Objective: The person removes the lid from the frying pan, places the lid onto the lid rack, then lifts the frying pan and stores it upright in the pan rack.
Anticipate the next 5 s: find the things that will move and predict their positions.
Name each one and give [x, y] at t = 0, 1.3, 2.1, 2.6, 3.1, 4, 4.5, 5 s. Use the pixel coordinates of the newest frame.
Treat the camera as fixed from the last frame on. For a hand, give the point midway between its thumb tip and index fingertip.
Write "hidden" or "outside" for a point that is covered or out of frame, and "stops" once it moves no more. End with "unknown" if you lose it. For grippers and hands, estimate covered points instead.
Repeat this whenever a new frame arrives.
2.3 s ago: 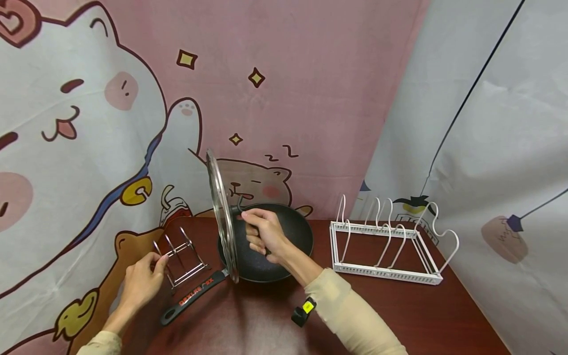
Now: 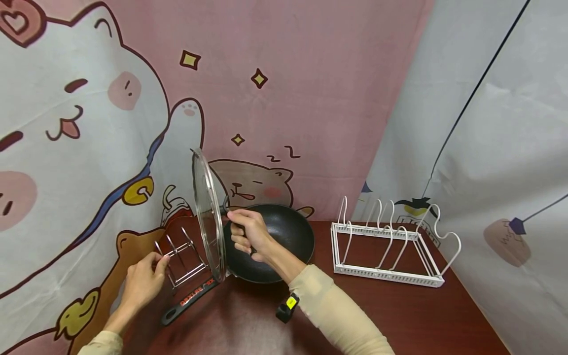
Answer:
glass pan lid: [209, 215] [200, 214] [195, 214] [192, 213] [190, 213] [184, 213] [181, 215] [179, 217]
right hand: [234, 219] [225, 219] [221, 219] [219, 218] [217, 217] [209, 217] [203, 218] [201, 219]

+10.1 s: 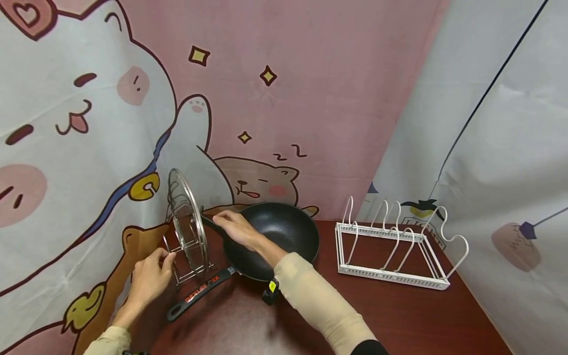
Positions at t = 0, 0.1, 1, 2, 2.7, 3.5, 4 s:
right hand: [218, 218] [220, 219] [238, 227] [255, 243] [272, 254] [298, 260] [311, 258]

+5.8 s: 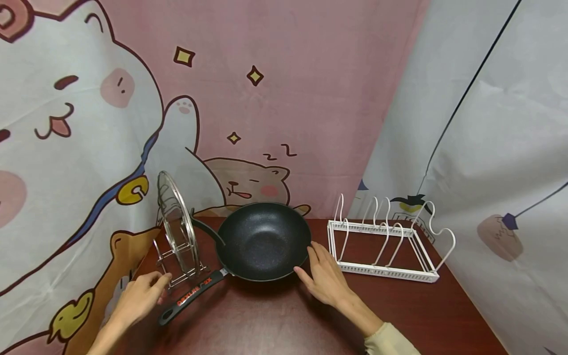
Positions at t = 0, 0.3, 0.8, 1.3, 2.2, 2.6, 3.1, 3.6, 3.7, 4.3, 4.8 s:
left hand: [176, 280] [188, 286] [202, 295] [207, 297] [207, 301] [211, 302] [217, 307] [219, 310] [220, 310] [223, 314] [224, 314]

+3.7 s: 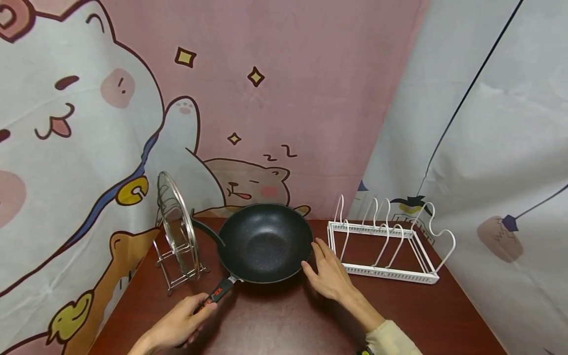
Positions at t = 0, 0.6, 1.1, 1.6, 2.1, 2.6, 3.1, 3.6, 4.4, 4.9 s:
left hand: [220, 312] [223, 315] [224, 315] [225, 317] [229, 320] [232, 324] [233, 324] [237, 326] [241, 328] [246, 328]
right hand: [314, 253] [307, 261] [307, 264] [308, 263] stops

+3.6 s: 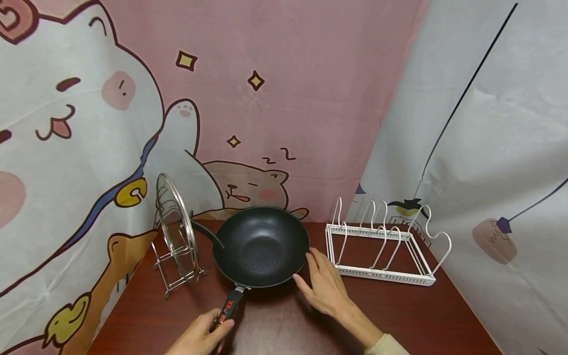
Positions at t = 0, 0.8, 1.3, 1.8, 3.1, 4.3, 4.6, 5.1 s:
left hand: [236, 328] [240, 330] [245, 330] [251, 331] [263, 330] [273, 331] [276, 331] [279, 331]

